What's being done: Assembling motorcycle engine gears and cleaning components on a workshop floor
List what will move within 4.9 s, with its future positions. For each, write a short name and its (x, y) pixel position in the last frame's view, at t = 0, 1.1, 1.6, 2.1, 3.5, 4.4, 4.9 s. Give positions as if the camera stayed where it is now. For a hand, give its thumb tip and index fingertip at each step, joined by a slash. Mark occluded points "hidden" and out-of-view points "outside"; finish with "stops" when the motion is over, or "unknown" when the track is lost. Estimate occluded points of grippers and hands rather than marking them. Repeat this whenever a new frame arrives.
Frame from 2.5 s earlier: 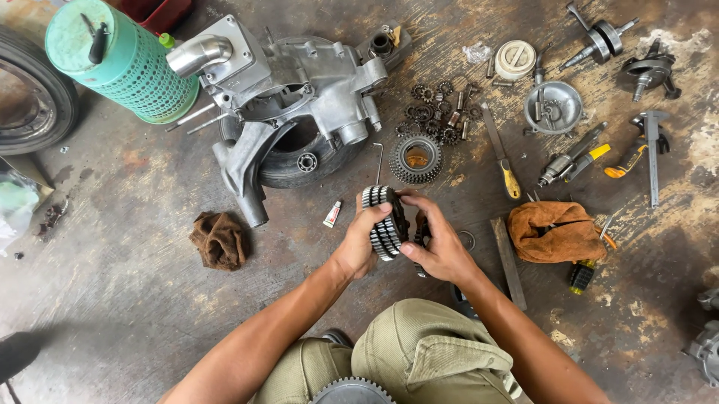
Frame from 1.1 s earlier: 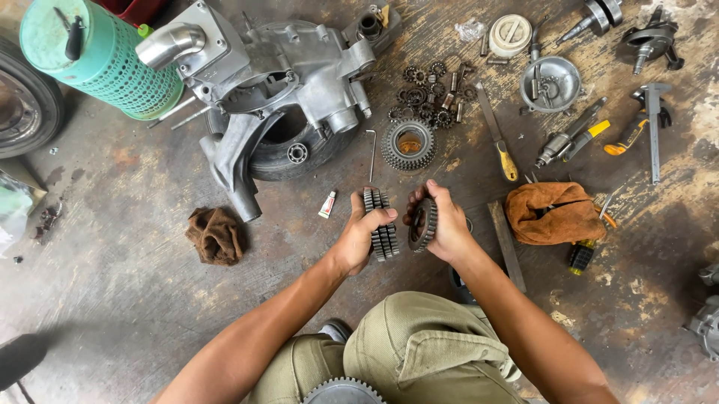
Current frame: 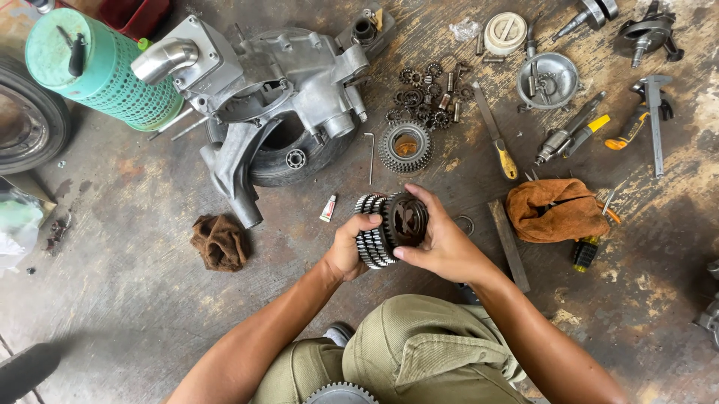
stack of steel gears: (375, 231) (377, 232) (376, 229) (373, 229) (382, 226) (406, 216) (406, 217)
small steel gear: (407, 220) (434, 203) (431, 208) (400, 222) (401, 222) (427, 217) (427, 218)
left hand: (380, 206)/(389, 213) (376, 216)/(402, 203) (377, 205)/(397, 206) (371, 206)/(389, 215) (398, 212)/(378, 186) (439, 254)/(397, 179) (434, 255)/(398, 181)
right hand: (398, 256)/(407, 184) (482, 194)/(417, 195) (473, 207)/(414, 201) (390, 259)/(394, 189) (395, 264)/(395, 188) (409, 264)/(419, 197) (407, 264)/(416, 194)

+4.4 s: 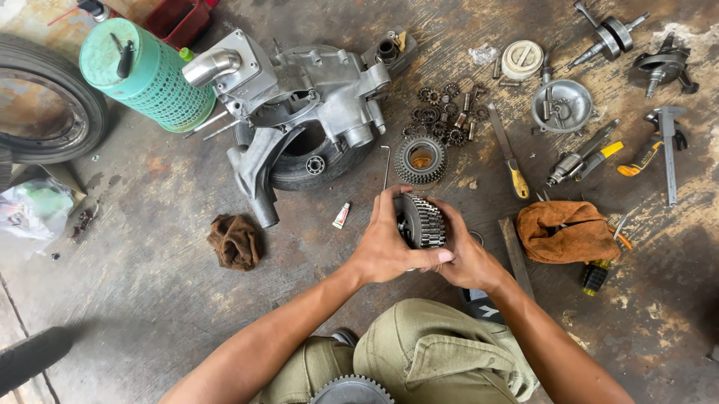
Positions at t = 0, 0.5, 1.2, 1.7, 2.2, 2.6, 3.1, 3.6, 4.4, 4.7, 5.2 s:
stack of steel gears: (418, 222) (418, 223) (368, 223) (362, 235) (369, 234) (374, 240) (432, 219) (431, 216) (418, 214) stops
small steel gear: (438, 223) (439, 224) (410, 217) (396, 219) (399, 217) (388, 214) stops
steel shaft with gear cluster: (352, 393) (352, 393) (352, 393) (352, 393) (352, 393) (352, 393) (352, 393) (352, 393) (365, 356) (359, 340) (358, 348)
left hand: (449, 256)/(412, 185) (445, 257)/(413, 187) (368, 209)/(372, 215) (367, 228)/(362, 213) (373, 224)/(369, 211) (379, 222)/(373, 216) (374, 209)/(363, 209) (373, 220)/(367, 216) (339, 340)/(344, 316) (336, 303)/(342, 304) (335, 309)/(333, 313)
right hand: (418, 271)/(431, 205) (416, 269)/(429, 202) (436, 211)/(429, 192) (398, 229)/(398, 210) (392, 232)/(394, 197) (371, 274)/(363, 210) (427, 242)/(429, 200) (425, 242)/(422, 198) (414, 251)/(396, 234) (388, 299)/(367, 283) (375, 308)/(358, 288)

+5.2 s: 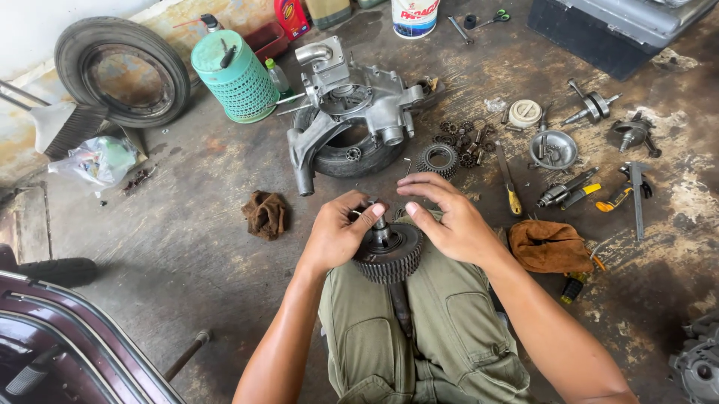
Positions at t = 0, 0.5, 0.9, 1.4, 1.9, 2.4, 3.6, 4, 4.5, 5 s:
steel shaft with gear cluster: (388, 251) (390, 254) (388, 262) (341, 206) (318, 204) (314, 242) (320, 226) (335, 232) (324, 216) (324, 216)
orange rag: (549, 246) (549, 246) (549, 246) (549, 246) (549, 246) (549, 246) (549, 246) (549, 246) (549, 240) (464, 216)
left hand: (381, 208)/(374, 218) (382, 208)/(392, 216) (368, 218)/(383, 225) (313, 145)/(328, 144) (295, 165)/(306, 174) (284, 230)/(294, 231) (324, 232)/(308, 228) (343, 230)/(325, 216) (449, 240)/(448, 236) (452, 167)/(467, 193)
right hand: (412, 209)/(401, 195) (406, 213)/(396, 198) (408, 216)/(395, 200) (468, 102)/(441, 82) (321, 246)/(339, 249) (339, 267)/(342, 261) (357, 257)/(358, 245) (407, 216)/(410, 214) (562, 248)/(571, 254) (458, 188)/(449, 182)

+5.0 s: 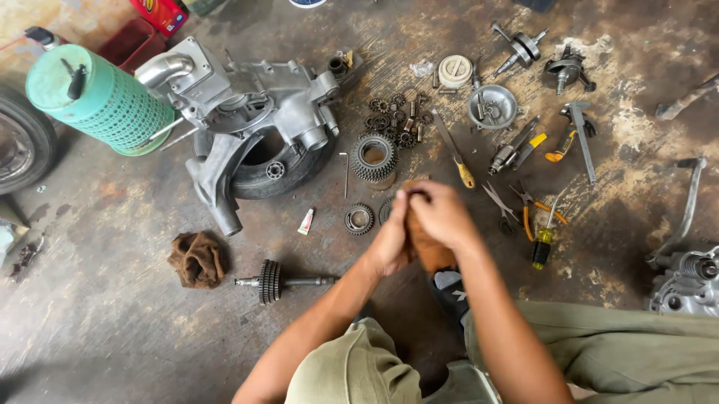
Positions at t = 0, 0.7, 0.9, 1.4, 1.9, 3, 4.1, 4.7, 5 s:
orange rag: (428, 238) (320, 218) (330, 200) (314, 236) (303, 228) (301, 240) (307, 239) (306, 245) (304, 253)
left hand: (401, 184)/(425, 199) (274, 227)/(331, 200) (248, 242)/(324, 208) (279, 240)/(343, 228) (298, 211)/(297, 222) (289, 220)/(301, 223) (325, 231)/(308, 226) (318, 244)/(310, 233) (374, 238)/(357, 219)
right hand: (413, 199)/(402, 193) (314, 200)/(309, 189) (339, 175)/(330, 173) (298, 217)/(317, 235) (321, 230)/(313, 213) (292, 255)/(296, 226) (379, 254)/(381, 248) (421, 232)/(418, 223) (422, 219)/(419, 211)

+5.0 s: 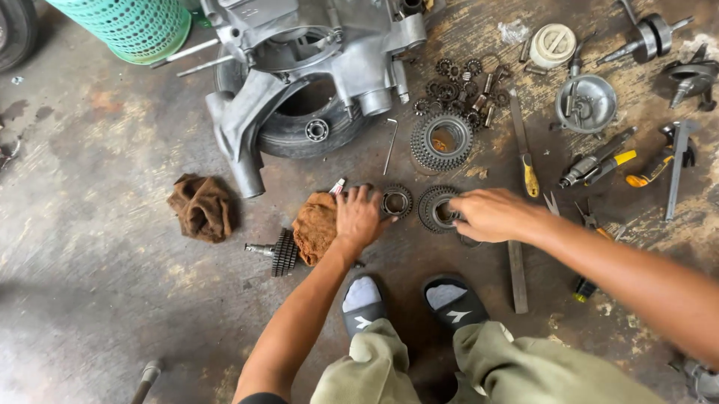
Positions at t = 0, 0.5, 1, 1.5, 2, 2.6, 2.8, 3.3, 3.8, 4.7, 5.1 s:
small steel gear: (395, 202) (395, 202) (395, 202) (397, 194) (401, 209) (402, 207) (397, 208) (405, 193) (412, 183) (441, 177) (434, 192)
orange rag: (317, 227) (317, 227) (317, 227) (315, 218) (382, 205) (387, 203) (383, 205) (389, 190) (394, 183) (387, 203) (384, 198)
left hand: (393, 221)/(378, 196) (402, 222)/(396, 221) (382, 241)/(380, 246) (323, 219)/(313, 202) (392, 190)/(383, 189) (390, 183)/(384, 192) (393, 188)/(385, 203) (382, 169)/(389, 165) (392, 154)/(394, 159) (366, 201)/(373, 184) (365, 201)/(372, 182)
right hand: (460, 223)/(455, 209) (417, 219)/(416, 209) (396, 224)/(388, 182) (398, 217)/(394, 172) (403, 230)/(390, 180) (395, 245)/(393, 182) (400, 216)/(399, 210) (417, 198)/(413, 206) (415, 203)/(413, 216) (450, 179)/(431, 194) (448, 188)/(434, 201)

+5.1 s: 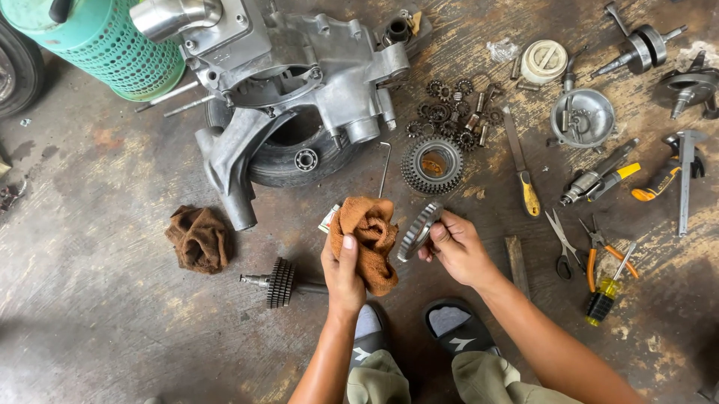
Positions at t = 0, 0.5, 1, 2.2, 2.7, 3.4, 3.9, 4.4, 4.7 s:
small steel gear: (419, 231) (411, 242) (413, 250) (410, 249) (394, 240) (383, 253) (334, 266) (329, 270) (325, 270)
orange rag: (365, 240) (373, 247) (381, 285) (413, 284) (402, 277) (377, 272) (325, 278) (319, 282) (315, 282)
long flat sharpening stone: (517, 270) (517, 270) (517, 270) (517, 270) (517, 270) (451, 251) (376, 242) (359, 246) (348, 247)
left hand: (348, 241)/(358, 216) (364, 250)/(375, 231) (378, 271)/(377, 214) (434, 278)/(411, 223) (414, 257)/(383, 218) (406, 281)/(372, 218) (354, 294)/(327, 233) (347, 301)/(324, 238) (344, 298)/(321, 237)
right hand: (437, 221)/(424, 234) (429, 231)/(417, 239) (427, 229)/(418, 245) (418, 240)/(412, 258) (443, 264)/(446, 258) (456, 274)/(459, 241) (396, 251)/(393, 230) (382, 248)/(379, 237) (372, 249)/(367, 238)

